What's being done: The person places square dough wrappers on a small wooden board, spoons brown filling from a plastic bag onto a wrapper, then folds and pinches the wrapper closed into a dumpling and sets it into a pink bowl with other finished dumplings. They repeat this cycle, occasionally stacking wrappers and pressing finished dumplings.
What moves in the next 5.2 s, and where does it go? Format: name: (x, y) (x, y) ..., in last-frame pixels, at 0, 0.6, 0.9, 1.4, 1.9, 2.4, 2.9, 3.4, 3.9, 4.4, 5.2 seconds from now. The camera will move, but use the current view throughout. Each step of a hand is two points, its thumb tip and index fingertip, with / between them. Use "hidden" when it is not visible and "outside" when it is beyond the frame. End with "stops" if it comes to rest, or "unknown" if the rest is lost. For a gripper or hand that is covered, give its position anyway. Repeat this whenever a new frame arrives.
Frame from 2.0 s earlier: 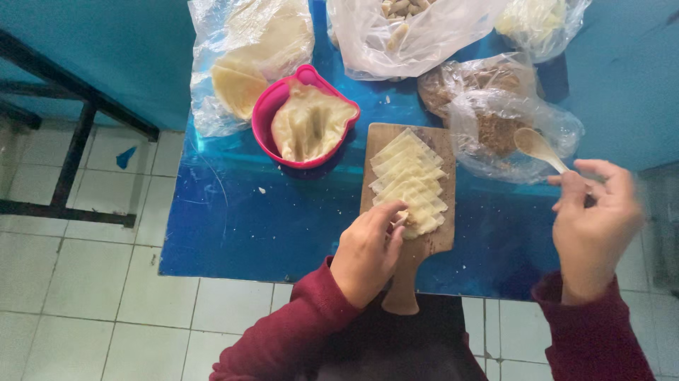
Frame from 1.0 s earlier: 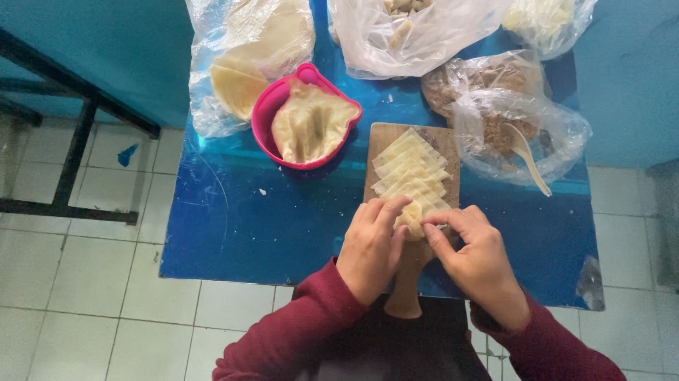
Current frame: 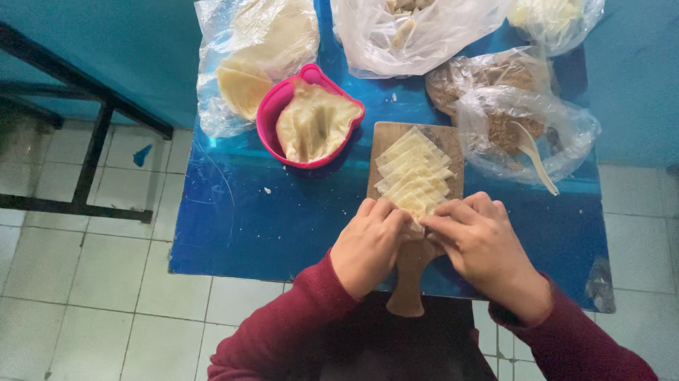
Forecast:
square dough wrapper: (416, 224) (413, 218) (411, 221) (413, 222) (413, 222) (416, 222) (417, 221) (411, 223) (411, 222) (416, 210) (414, 207)
left hand: (401, 237)/(408, 218) (398, 226)/(401, 216) (395, 219)/(401, 214) (395, 219)/(400, 213) (397, 219)/(400, 214) (404, 225)/(404, 216) (406, 223)/(403, 214) (402, 228)/(395, 202) (398, 220)/(401, 214) stops
right hand: (439, 239)/(425, 223) (422, 228)/(427, 221) (424, 232)/(426, 218) (426, 234)/(428, 217) (425, 228)/(428, 214) (429, 234)/(428, 216) (430, 228)/(429, 212) (422, 222)/(427, 219) (420, 220)/(428, 218) (423, 216)/(429, 205) (426, 216)/(423, 208)

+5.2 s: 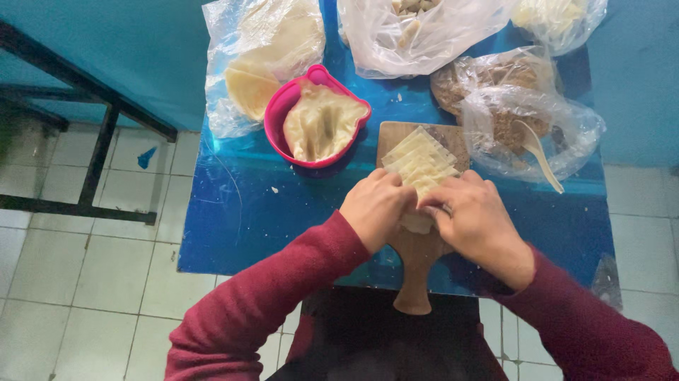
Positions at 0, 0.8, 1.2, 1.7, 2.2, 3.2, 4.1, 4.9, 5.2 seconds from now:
cream plastic spoon: (538, 152) (538, 152) (538, 152) (538, 152) (538, 152) (538, 152) (529, 150) (530, 138) (530, 154)
square dough wrapper: (419, 206) (423, 214) (422, 211) (420, 214) (420, 204) outside hidden hidden hidden
left hand: (401, 215)/(404, 209) (400, 227)/(408, 215) (401, 222)/(410, 212) (403, 225)/(408, 215) (399, 220)/(409, 208) (418, 193)/(411, 176) (398, 212)/(387, 196) (393, 214)/(385, 207) (397, 211)/(392, 203)
right hand: (431, 215)/(427, 207) (430, 223)/(428, 215) (432, 216)/(430, 206) (429, 221)/(428, 211) (435, 215)/(426, 202) (507, 47)/outside (536, 170)/(544, 160) (554, 147)/(552, 150) (560, 165)/(554, 170)

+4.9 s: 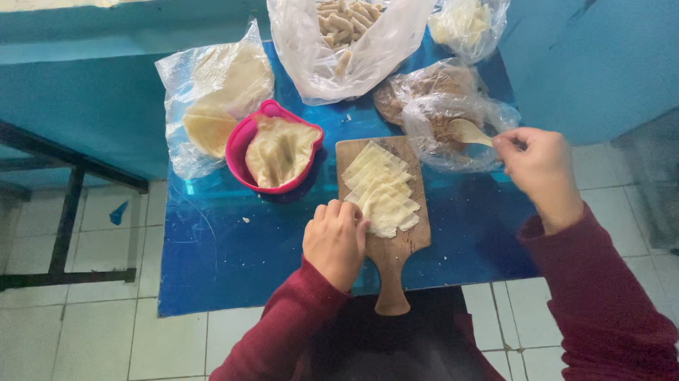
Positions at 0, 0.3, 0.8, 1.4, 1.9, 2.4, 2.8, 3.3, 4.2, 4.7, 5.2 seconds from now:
cream plastic spoon: (475, 134) (478, 148) (403, 205) (403, 217) (477, 145) (478, 154) stops
left hand: (367, 224)/(358, 219) (369, 220)/(363, 213) (367, 221)/(359, 201) (371, 222)/(364, 200) (382, 222)/(377, 199) (378, 228)/(382, 199) (382, 233)/(390, 207) (375, 246)/(386, 222) (374, 231)/(379, 224) (376, 215)/(374, 216) (385, 220)/(380, 220)
right hand: (497, 139)/(497, 142) (506, 154)/(503, 159) (433, 217)/(431, 205) (454, 237)/(428, 218) (496, 168)/(502, 161) (415, 228)/(425, 221) (408, 219)/(413, 213) (407, 235)/(401, 222) (405, 218)/(402, 214) (394, 223)/(402, 215) (397, 237)/(405, 217)

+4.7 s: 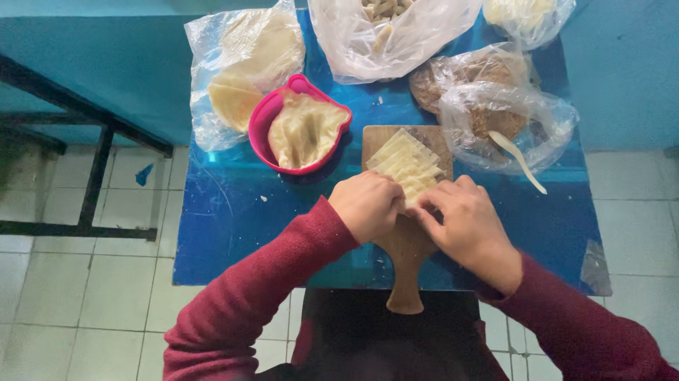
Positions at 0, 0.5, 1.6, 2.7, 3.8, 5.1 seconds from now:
square dough wrapper: (410, 206) (417, 213) (419, 215) (416, 206) (410, 198) (396, 188)
left hand: (396, 206)/(393, 207) (404, 212)/(399, 212) (408, 212)/(404, 199) (403, 213)/(403, 205) (394, 203)/(399, 198) (385, 201)/(384, 183)
right hand: (414, 217)/(423, 209) (414, 232)/(426, 212) (424, 216)/(433, 207) (430, 212)/(424, 204) (423, 207)/(417, 202) (409, 196)/(407, 184)

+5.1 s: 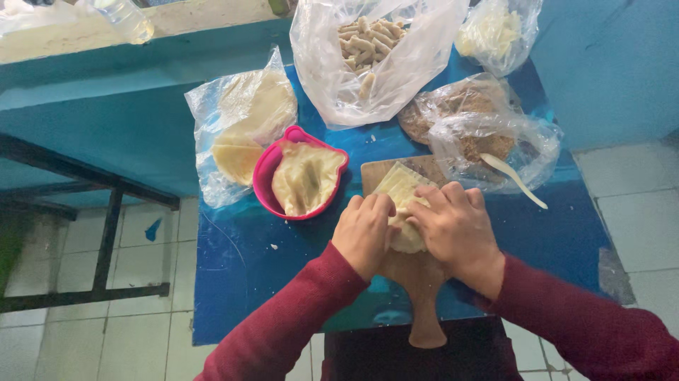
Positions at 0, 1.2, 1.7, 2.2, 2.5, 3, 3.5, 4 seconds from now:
cream plastic spoon: (510, 174) (504, 166) (498, 149) (508, 149) (459, 193) (428, 220) (505, 165) (506, 174)
right hand: (415, 222)/(412, 211) (513, 189)/(529, 170) (516, 144)/(514, 141) (536, 145)/(531, 150) (493, 187)/(483, 187) (469, 238)/(450, 217) (531, 192)/(531, 176) (453, 220)/(461, 212)

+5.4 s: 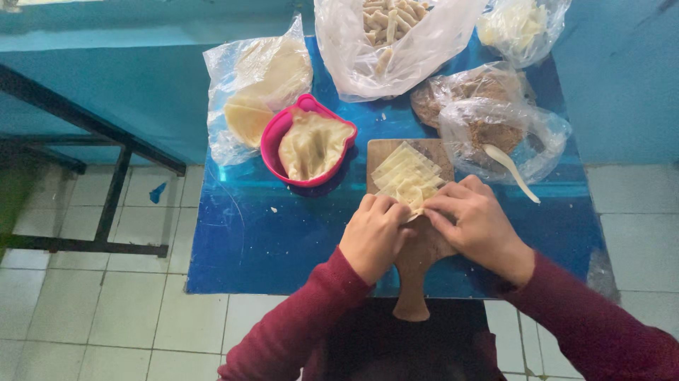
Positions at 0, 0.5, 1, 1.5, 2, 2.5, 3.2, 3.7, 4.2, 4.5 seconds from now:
left hand: (406, 228)/(405, 215) (401, 205)/(397, 197) (407, 226)/(403, 212) (401, 225)/(405, 212) (400, 223)/(404, 213) (405, 223)/(403, 211) (403, 221)/(406, 213) (400, 217)/(405, 210) stops
right hand: (428, 217)/(424, 207) (419, 203)/(429, 200) (426, 229)/(423, 210) (417, 230)/(425, 210) (422, 221)/(425, 209) (427, 231)/(426, 209) (430, 215)/(431, 210) (426, 215)/(422, 209) (425, 209)/(422, 203) (423, 214)/(421, 209)

